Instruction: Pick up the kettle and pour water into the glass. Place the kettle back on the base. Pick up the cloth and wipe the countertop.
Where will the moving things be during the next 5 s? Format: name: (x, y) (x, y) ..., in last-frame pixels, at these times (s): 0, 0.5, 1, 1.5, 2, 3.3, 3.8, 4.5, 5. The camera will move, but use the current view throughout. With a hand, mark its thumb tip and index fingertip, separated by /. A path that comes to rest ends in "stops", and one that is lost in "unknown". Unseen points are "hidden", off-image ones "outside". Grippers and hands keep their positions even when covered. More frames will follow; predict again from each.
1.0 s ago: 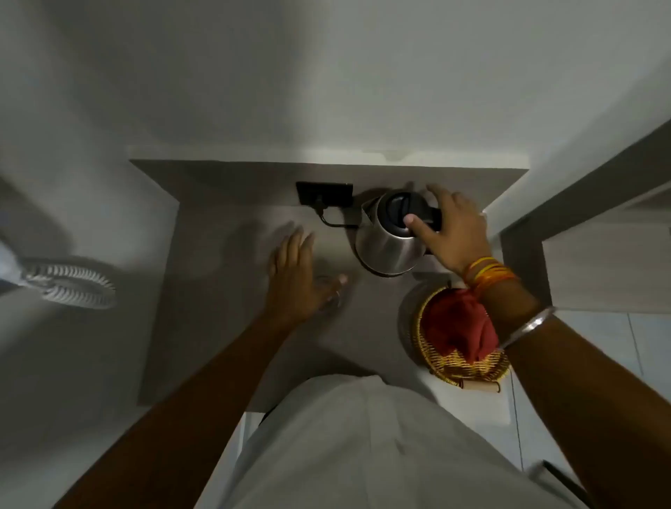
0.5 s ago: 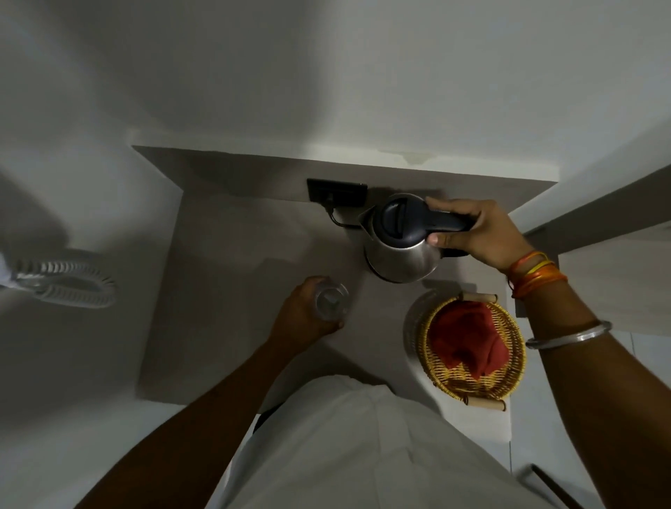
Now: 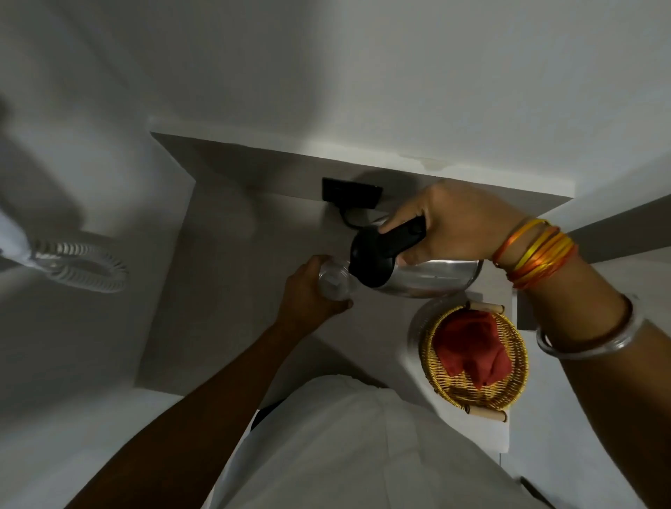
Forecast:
steel electric kettle with black handle: (413, 262) (430, 278) (434, 290) (443, 296) (440, 293) (423, 240) (420, 245) stops
clear drinking glass: (335, 280) (342, 283) (345, 287) (346, 289) (346, 290) (340, 287) (340, 292) (328, 304) (286, 301)
red cloth: (472, 346) (472, 346) (472, 346) (472, 346) (472, 346) (472, 346) (472, 346) (470, 334) (384, 304)
left hand: (355, 307)/(334, 262) (357, 309)/(335, 264) (358, 309)/(342, 276) (359, 316)/(340, 273) (361, 311)/(343, 277) (355, 313)/(336, 270) (357, 318)/(339, 274) (348, 331)/(331, 285) (310, 326)/(293, 278)
right hand: (400, 257)/(379, 228) (378, 261)/(374, 238) (371, 261)/(379, 241) (374, 257)/(393, 244) (381, 254)/(392, 242) (474, 247)/(468, 217) (468, 255)/(466, 223) (461, 350)/(470, 340) (360, 322)/(384, 299)

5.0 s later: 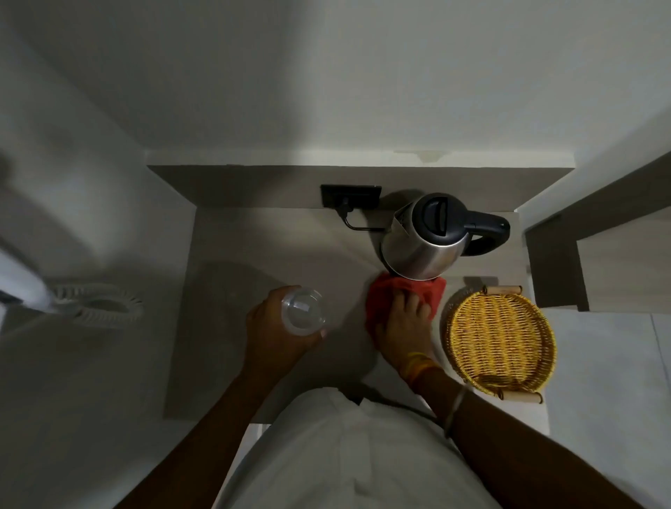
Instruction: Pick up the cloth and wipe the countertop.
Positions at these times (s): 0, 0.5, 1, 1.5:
clear drinking glass: (303, 312) (283, 287) (285, 283) (294, 288)
red cloth: (401, 301) (343, 334) (318, 343) (319, 291)
left hand: (330, 333)/(306, 288) (308, 306)/(280, 261) (311, 303)/(285, 257) (321, 308)/(293, 261)
right hand: (378, 323)/(398, 296) (356, 372)/(345, 349) (336, 384)/(313, 365) (304, 334)/(295, 305)

